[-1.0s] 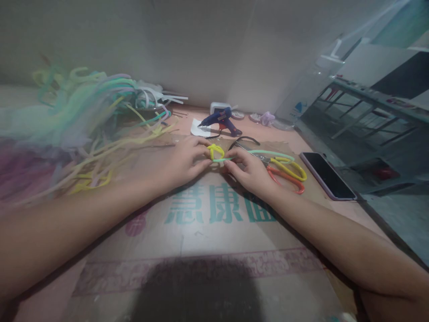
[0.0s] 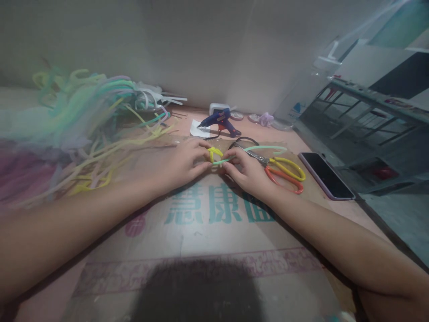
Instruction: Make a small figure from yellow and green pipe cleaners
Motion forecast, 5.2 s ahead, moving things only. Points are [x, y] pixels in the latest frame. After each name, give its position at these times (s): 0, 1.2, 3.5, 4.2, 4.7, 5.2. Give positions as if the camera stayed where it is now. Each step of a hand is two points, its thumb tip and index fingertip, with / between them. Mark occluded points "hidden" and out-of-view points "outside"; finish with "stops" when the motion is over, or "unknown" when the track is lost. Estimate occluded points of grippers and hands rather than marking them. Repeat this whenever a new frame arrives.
yellow and green pipe cleaner figure: [216, 158] [216, 157] [209, 145] stops
dark blue hot glue gun: [219, 119] [219, 119] [243, 146] stops
left hand: [212, 164]/[212, 163] [210, 161]/[209, 163] [203, 151]/[203, 151] stops
right hand: [223, 164]/[223, 161] [235, 162]/[232, 157] [251, 153]/[242, 135] [247, 164]/[240, 147] [255, 159]/[240, 162] [252, 158]/[242, 155]

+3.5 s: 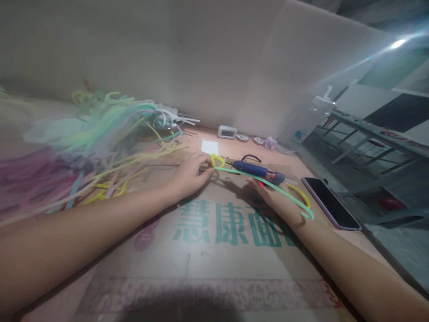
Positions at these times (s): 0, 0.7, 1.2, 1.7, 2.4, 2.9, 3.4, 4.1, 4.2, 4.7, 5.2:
yellow and green pipe cleaner figure: [219, 165] [219, 165] [219, 165] [219, 166] [218, 164] [220, 166] [227, 182] [225, 176] [225, 176] [221, 169] [222, 177]
dark blue hot glue gun: [252, 169] [251, 169] [253, 169] [252, 168] [252, 170] [254, 166] [267, 143] [232, 141] stops
left hand: [212, 169]/[212, 169] [212, 170]/[213, 170] [212, 169]/[212, 169] [213, 170]/[213, 170] [213, 168]/[212, 168] [214, 170]/[214, 171] [220, 185]/[222, 186] [218, 182]/[220, 181] [217, 181]/[220, 181] [215, 174]/[214, 175] [221, 182]/[216, 181]
right hand: [259, 175]/[250, 158] [253, 185]/[247, 168] [261, 181]/[246, 183] [258, 180]/[249, 176] [253, 185]/[244, 183] [252, 178]/[247, 177] [259, 153]/[262, 157] [231, 151]/[233, 144] [235, 152]/[236, 143] [232, 178]/[231, 175] [234, 171]/[236, 176]

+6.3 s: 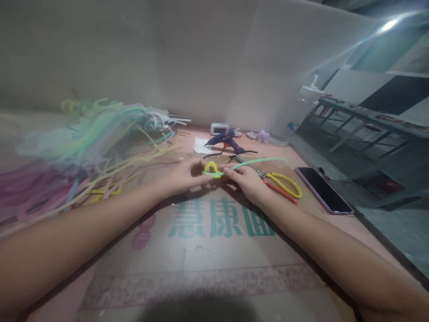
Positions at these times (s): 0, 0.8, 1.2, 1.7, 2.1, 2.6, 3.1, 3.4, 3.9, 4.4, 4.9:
yellow and green pipe cleaner figure: [212, 171] [216, 173] [217, 174] [217, 176] [217, 177] [218, 181] [218, 184] [219, 185] [219, 177] [216, 173] [216, 175]
left hand: [214, 178]/[208, 173] [214, 179]/[218, 164] [213, 179]/[220, 162] [210, 175]/[215, 169] [214, 179]/[219, 174] [216, 183]/[217, 186] [215, 184]/[216, 185] [214, 186]/[222, 184] [214, 181]/[223, 173] [212, 177]/[218, 167] [212, 178]/[217, 170]
right hand: [222, 169]/[219, 170] [222, 171]/[221, 171] [222, 170]/[223, 171] [220, 170]/[222, 172] [221, 169]/[222, 173] [218, 173]/[218, 174] [217, 173]/[221, 180] [218, 173]/[223, 180] [221, 169]/[221, 170] [217, 175]/[221, 177] [216, 177]/[220, 180]

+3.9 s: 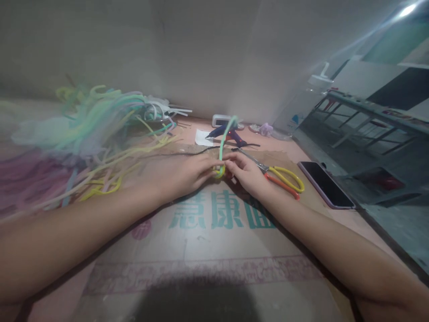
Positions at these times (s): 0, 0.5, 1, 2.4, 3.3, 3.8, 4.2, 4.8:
yellow and green pipe cleaner figure: [221, 170] [218, 166] [218, 167] [217, 164] stops
left hand: [215, 174]/[225, 165] [213, 169]/[220, 160] [214, 170]/[218, 162] [215, 172]/[213, 172] [212, 165]/[211, 166] [216, 170]/[217, 166] [213, 165]/[212, 163] [215, 170]/[212, 163]
right hand: [223, 161]/[223, 163] [219, 167]/[223, 170] [218, 170]/[222, 173] [218, 172]/[221, 174] [225, 161]/[229, 165] [219, 169]/[222, 171] [221, 171]/[227, 175] [224, 163]/[230, 162]

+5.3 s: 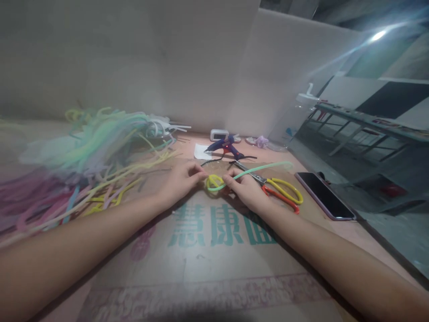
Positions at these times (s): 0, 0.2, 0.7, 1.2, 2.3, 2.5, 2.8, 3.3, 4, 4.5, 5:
yellow and green pipe cleaner figure: [215, 184] [218, 179] [209, 179] [211, 182] [211, 180] [208, 176] [209, 177] [209, 179] [211, 184] [216, 183] [218, 180]
left hand: [207, 174]/[204, 178] [205, 171]/[207, 174] [216, 185]/[218, 166] [215, 190]/[217, 171] [215, 192]/[217, 172] [214, 185]/[214, 168] [214, 185]/[214, 169] [213, 189]/[217, 170] [214, 193]/[218, 178] [218, 196]/[220, 176] [206, 175]/[212, 175]
right hand: [220, 176]/[228, 183] [225, 170]/[229, 177] [221, 182]/[225, 176] [220, 180]/[218, 190] [220, 177]/[225, 185] [222, 177]/[221, 181] [220, 179]/[231, 181] [227, 176]/[229, 179] [219, 184]/[216, 184] [219, 180]/[223, 184] [221, 177]/[223, 181]

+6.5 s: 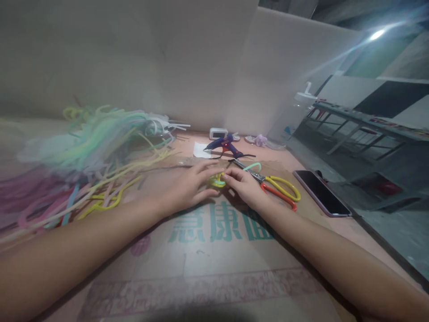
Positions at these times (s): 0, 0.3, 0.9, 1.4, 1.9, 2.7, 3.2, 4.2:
yellow and green pipe cleaner figure: [218, 182] [217, 184] [213, 177] [214, 174] [210, 171] [211, 172] [209, 169] [213, 175]
left hand: [216, 190]/[225, 172] [217, 191]/[224, 179] [213, 184]/[213, 174] [211, 180]/[207, 177] [209, 179]/[206, 174] [210, 178]/[206, 174] [210, 175]/[205, 172] [212, 182]/[209, 172]
right hand: [221, 175]/[223, 180] [219, 178]/[221, 183] [218, 181]/[218, 175] [222, 176]/[222, 170] [226, 179]/[226, 179] [223, 174]/[221, 174] unknown

